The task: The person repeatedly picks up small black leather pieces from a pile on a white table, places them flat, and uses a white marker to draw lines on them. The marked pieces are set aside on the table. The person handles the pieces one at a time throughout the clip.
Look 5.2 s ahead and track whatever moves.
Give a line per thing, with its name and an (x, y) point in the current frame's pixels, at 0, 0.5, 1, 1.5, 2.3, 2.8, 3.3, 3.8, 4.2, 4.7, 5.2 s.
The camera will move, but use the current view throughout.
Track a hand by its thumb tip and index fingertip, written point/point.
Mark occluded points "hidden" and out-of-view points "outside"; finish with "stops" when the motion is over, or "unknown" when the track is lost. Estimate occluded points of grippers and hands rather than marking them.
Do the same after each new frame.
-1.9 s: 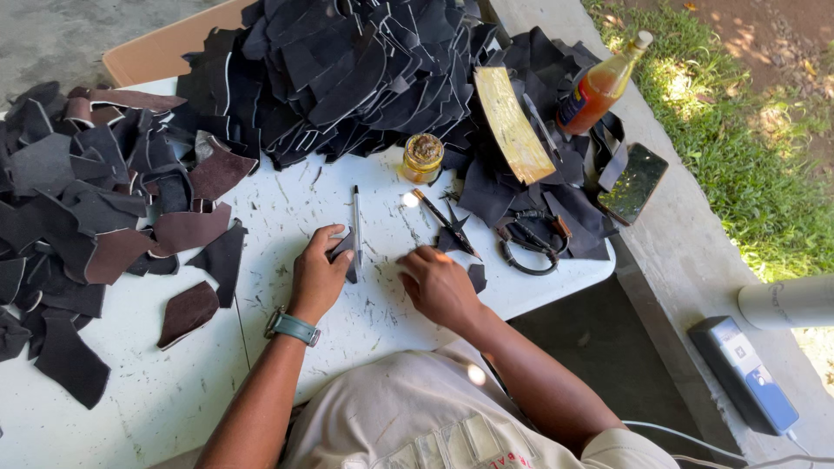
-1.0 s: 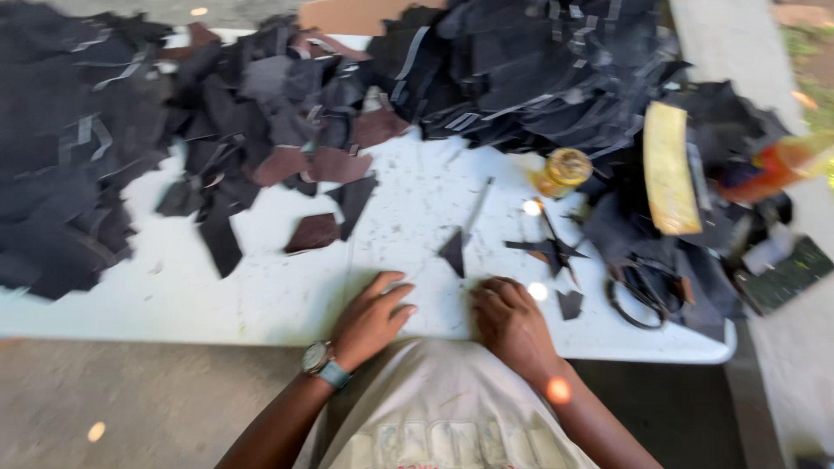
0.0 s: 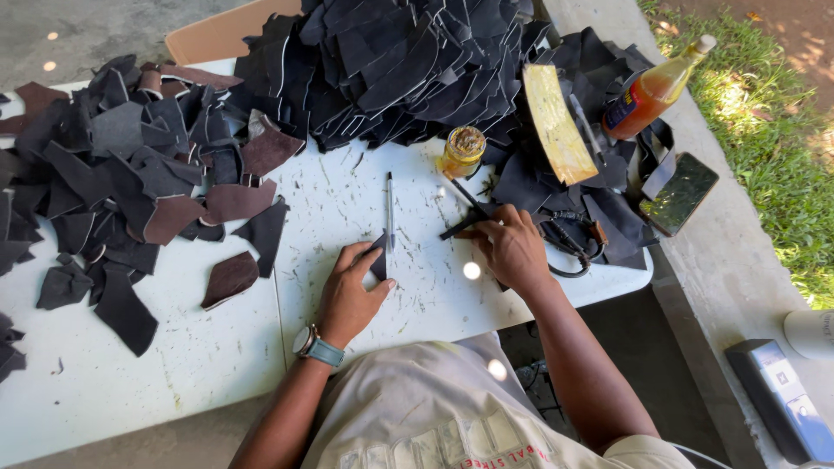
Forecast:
clear marker pen: (388, 208) (388, 208) (402, 204) (429, 213) (363, 244) (392, 228) (394, 250) (390, 257) (405, 252) (499, 236) (454, 261)
small brown template strip: hidden (385, 258) (383, 248) (383, 245) (387, 255) (387, 255) (387, 265) (388, 272) (379, 278) (399, 276) (397, 272)
small triangular black leather piece: (379, 258) (370, 252) (376, 253) (379, 236) (385, 244) (385, 244) (385, 244) (385, 244) (385, 244) (415, 255) (421, 253)
star-shaped black leather scrap: (472, 220) (496, 219) stops
left hand: (393, 282)/(379, 250) (378, 272)/(372, 260) (393, 260)/(373, 260) (383, 257)/(369, 243) (369, 250)/(372, 236) (386, 241)/(391, 226) (381, 267)/(371, 248) (370, 295)/(373, 296) (377, 286)/(366, 278) (396, 288)/(386, 265) (386, 284)/(377, 271)
right hand: (480, 242)/(480, 230) (404, 267)/(399, 265) (407, 226)/(424, 207) (432, 212)/(424, 208) (457, 220)/(430, 197) (432, 227)/(402, 205) (410, 255)/(402, 231) (407, 262)/(402, 251) (416, 260)/(415, 252) (483, 232)/(470, 233) (440, 271)/(442, 255)

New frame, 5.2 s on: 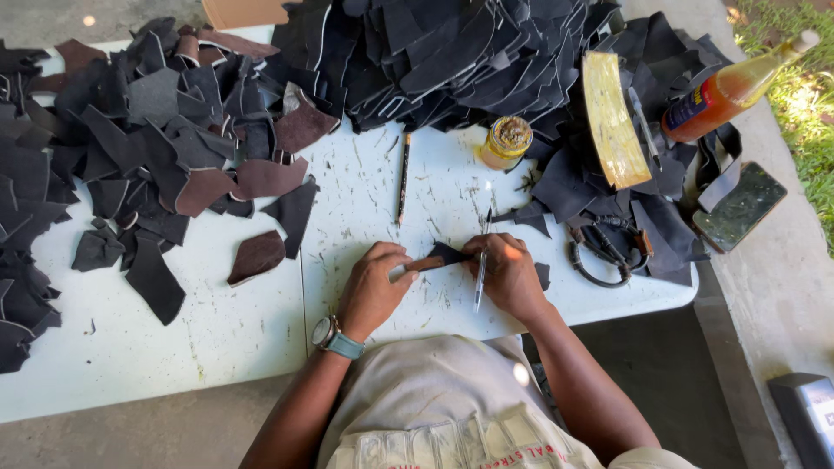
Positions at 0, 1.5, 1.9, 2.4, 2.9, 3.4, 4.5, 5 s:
clear marker pen: (483, 258) (473, 284) (544, 279) (509, 233) (521, 219) (507, 233) (501, 255) (565, 229)
black pencil with orange end: (404, 179) (404, 179) (404, 179) (404, 179) (412, 170) (413, 213) hidden (571, 212)
small brown template strip: (425, 263) (441, 276) (430, 262) (423, 196) (399, 186) (377, 226) (412, 244) (412, 173)
small triangular black leather piece: (447, 254) (447, 264) (460, 266) (439, 198) (405, 189) (391, 224) (442, 240) (424, 176)
star-shaped black leather scrap: (525, 216) (525, 216) (525, 216) (504, 223) (496, 218) (478, 227) (477, 228) (420, 172)
tiny black leather offcut: (542, 275) (542, 275) (534, 277) hidden hidden hidden hidden (456, 188)
left hand: (412, 274)/(405, 261) (424, 281)/(420, 269) (420, 271)/(413, 265) (416, 205)/(408, 202) (387, 190)/(381, 196) (370, 233)/(362, 225) (405, 251)/(410, 238) (408, 181)/(397, 182)
right hand: (468, 265)/(472, 249) (471, 291)/(460, 276) (527, 288)/(534, 264) (509, 243)/(500, 220) (510, 208)/(512, 200) (489, 234)/(499, 218) (490, 237)/(498, 225) (548, 224)/(561, 211)

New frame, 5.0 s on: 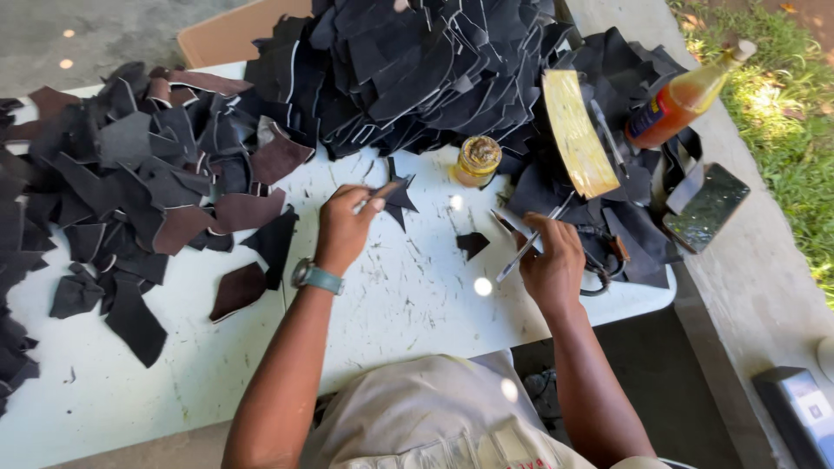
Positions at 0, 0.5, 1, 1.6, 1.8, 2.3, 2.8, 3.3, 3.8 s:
clear marker pen: (534, 237) (445, 226) (463, 249) (487, 245) (462, 250) (454, 258) (456, 247) (447, 246) (468, 234)
black pencil with orange end: (513, 227) (519, 260) stops
small brown template strip: (384, 191) (348, 213) (390, 236) (450, 217) (417, 244) (413, 248) (417, 241) (413, 243) (438, 211)
small triangular black leather piece: (390, 197) (355, 224) (389, 249) (398, 237) (408, 249) (409, 240) (412, 233) (411, 235) (387, 203)
left hand: (380, 200)/(370, 201) (347, 230)/(345, 225) (379, 245)/(380, 236) (384, 248)/(383, 222) (395, 257)/(399, 231) (392, 250)/(399, 237) (396, 242)/(399, 236) (395, 239)/(400, 228) (389, 215)/(370, 196)
right hand: (518, 234)/(529, 220) (437, 226)/(440, 209) (446, 238)/(456, 219) (466, 228)/(479, 222) (438, 248)/(446, 237) (432, 252)/(435, 236) (434, 251)/(435, 229) (426, 250)/(429, 232) (457, 223)/(456, 218)

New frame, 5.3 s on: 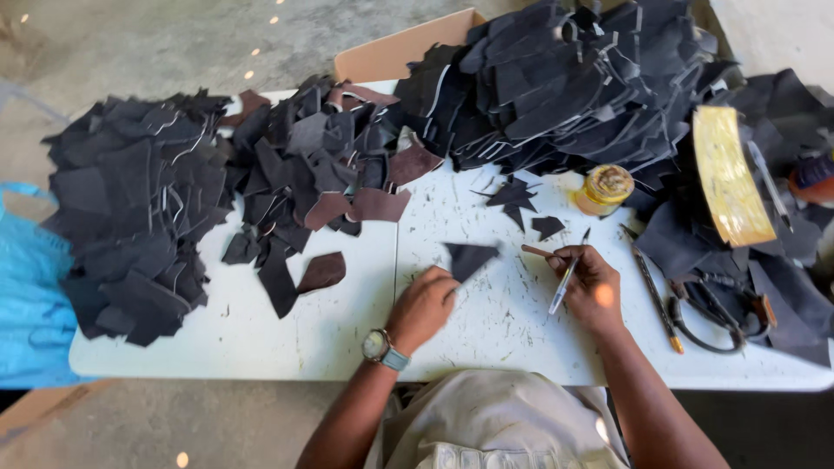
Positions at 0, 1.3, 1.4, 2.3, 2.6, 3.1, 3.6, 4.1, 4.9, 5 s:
clear marker pen: (568, 272) (556, 299) (555, 300) (557, 302) (527, 308) (513, 299) (512, 296) (514, 297) (513, 296) (531, 296)
small brown template strip: (536, 251) (474, 290) (477, 293) stops
larger triangular black leather piece: (468, 258) (510, 282) (508, 283) (507, 284) (504, 278) (500, 273) (499, 272) (500, 273) stops
left hand: (453, 294)/(453, 284) (460, 298)/(465, 273) (464, 299)/(472, 275) (465, 303)/(464, 269) (466, 304)/(466, 274) (463, 301)/(459, 258) (458, 293)/(460, 261) (458, 295)/(478, 285) (490, 332)/(485, 303) (497, 334)/(486, 308)
right hand: (553, 264)/(555, 256) (539, 308)/(544, 290) (537, 309)/(542, 291) (537, 310)/(544, 294) (510, 311)/(515, 296) (496, 306)/(502, 292) (494, 305)/(500, 292) (497, 305)/(502, 292) (505, 299)/(503, 288) (517, 282)/(513, 269)

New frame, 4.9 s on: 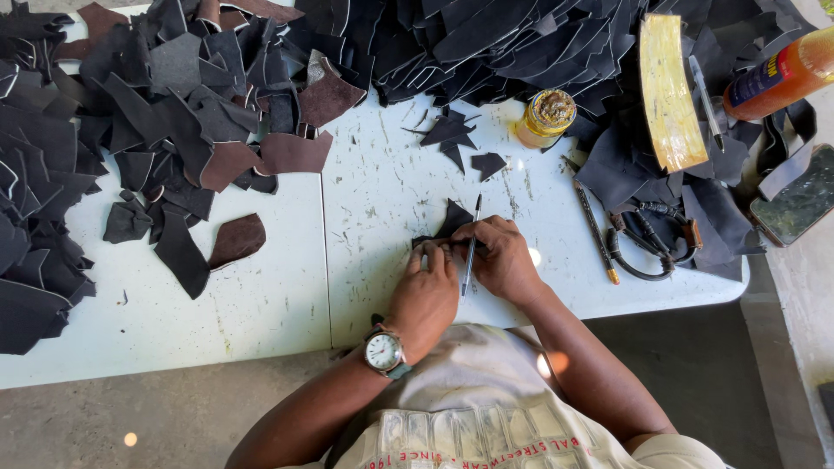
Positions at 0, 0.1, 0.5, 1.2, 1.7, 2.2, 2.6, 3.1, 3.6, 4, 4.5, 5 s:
clear marker pen: (470, 244) (490, 242) (440, 214) (406, 220) (409, 215) (436, 204) (466, 204) (422, 212) (426, 211) (453, 207) (473, 214) (491, 215)
small brown template strip: (440, 244) (436, 244) hidden hidden hidden (424, 245) (434, 245) (423, 250) (422, 250) (437, 246) hidden hidden
larger triangular black leather piece: (453, 221) (452, 227) (418, 247) hidden hidden (422, 243) (443, 235) (420, 247) (419, 247) (435, 242) (452, 220) (452, 223)
left hand: (448, 283)/(442, 253) (457, 284)/(443, 257) (471, 286)/(450, 255) (481, 289)/(455, 266) (480, 290)/(453, 272) (478, 295)/(442, 254) (475, 297)/(437, 260) (477, 297)/(440, 263) (476, 299)/(440, 262) (476, 296)/(440, 253) (430, 255)/(441, 248) (422, 246)/(445, 245)
right hand: (462, 247)/(459, 236) (474, 228)/(469, 214) (422, 231)/(419, 224) (404, 246)/(412, 235) (406, 239)/(415, 232) (420, 231)/(423, 229) (452, 230)/(454, 228) (416, 236)/(420, 231) (415, 237)/(420, 231) (443, 230)/(448, 227) (457, 235)/(460, 231) (463, 235)/(465, 231)

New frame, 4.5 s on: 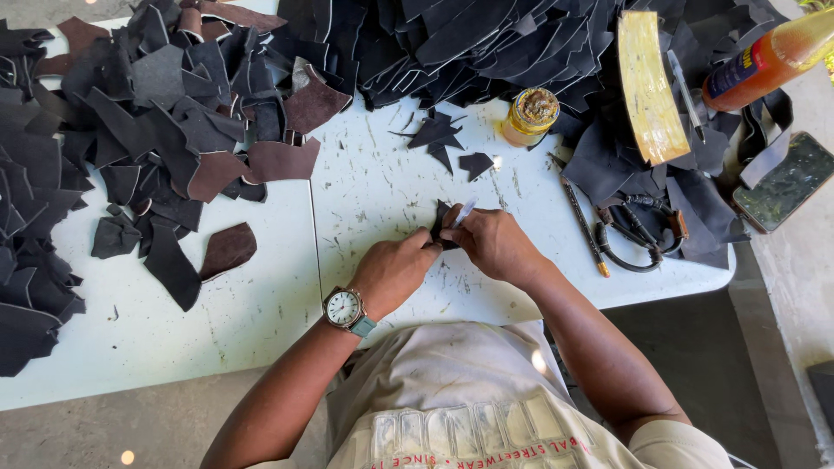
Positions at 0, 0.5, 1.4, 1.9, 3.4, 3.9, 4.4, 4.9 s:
clear marker pen: (461, 216) (480, 216) (449, 234) (460, 239) (476, 233) (474, 231) (481, 231) (417, 211)
larger triangular black leather piece: (442, 223) (442, 225) (446, 218) (446, 220) (445, 224) (445, 224) (446, 226) (413, 247)
left hand: (421, 258)/(432, 250) (413, 250)/(435, 247) (411, 244)/(427, 243) (412, 248)/(430, 246) (410, 249)/(432, 251) (414, 251)/(434, 250) (408, 249)/(432, 250) (458, 276)/(451, 259)
right hand: (447, 237)/(449, 233) (452, 237)/(455, 232) (425, 252)/(429, 244) (437, 252)/(436, 249) (457, 246)/(457, 238) (454, 246)/(455, 241) (450, 242)/(450, 243) (408, 242)/(413, 234)

